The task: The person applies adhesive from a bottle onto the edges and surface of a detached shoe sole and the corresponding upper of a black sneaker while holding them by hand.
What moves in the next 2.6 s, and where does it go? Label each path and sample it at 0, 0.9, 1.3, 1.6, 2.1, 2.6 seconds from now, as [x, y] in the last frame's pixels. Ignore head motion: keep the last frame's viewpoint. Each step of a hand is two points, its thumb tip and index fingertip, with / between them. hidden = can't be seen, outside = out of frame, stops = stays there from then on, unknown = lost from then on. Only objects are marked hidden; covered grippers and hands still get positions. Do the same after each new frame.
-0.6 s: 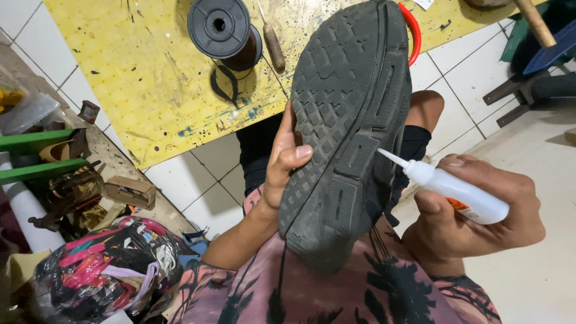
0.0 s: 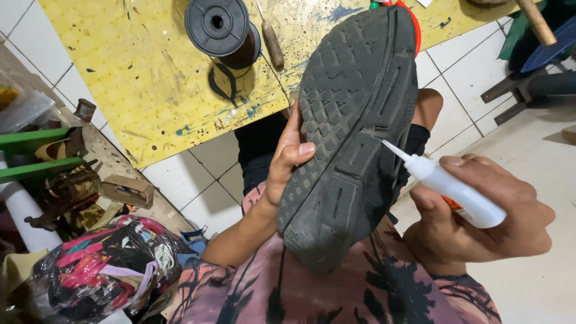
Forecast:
white glue bottle: [452, 190] [446, 199] [438, 204] [435, 207] [431, 212] [434, 218]
right hand: [419, 196]/[460, 164] [412, 204]/[447, 171] [409, 207]/[441, 176] [407, 208]/[435, 180] [403, 215]/[432, 185] [403, 222]/[435, 191]

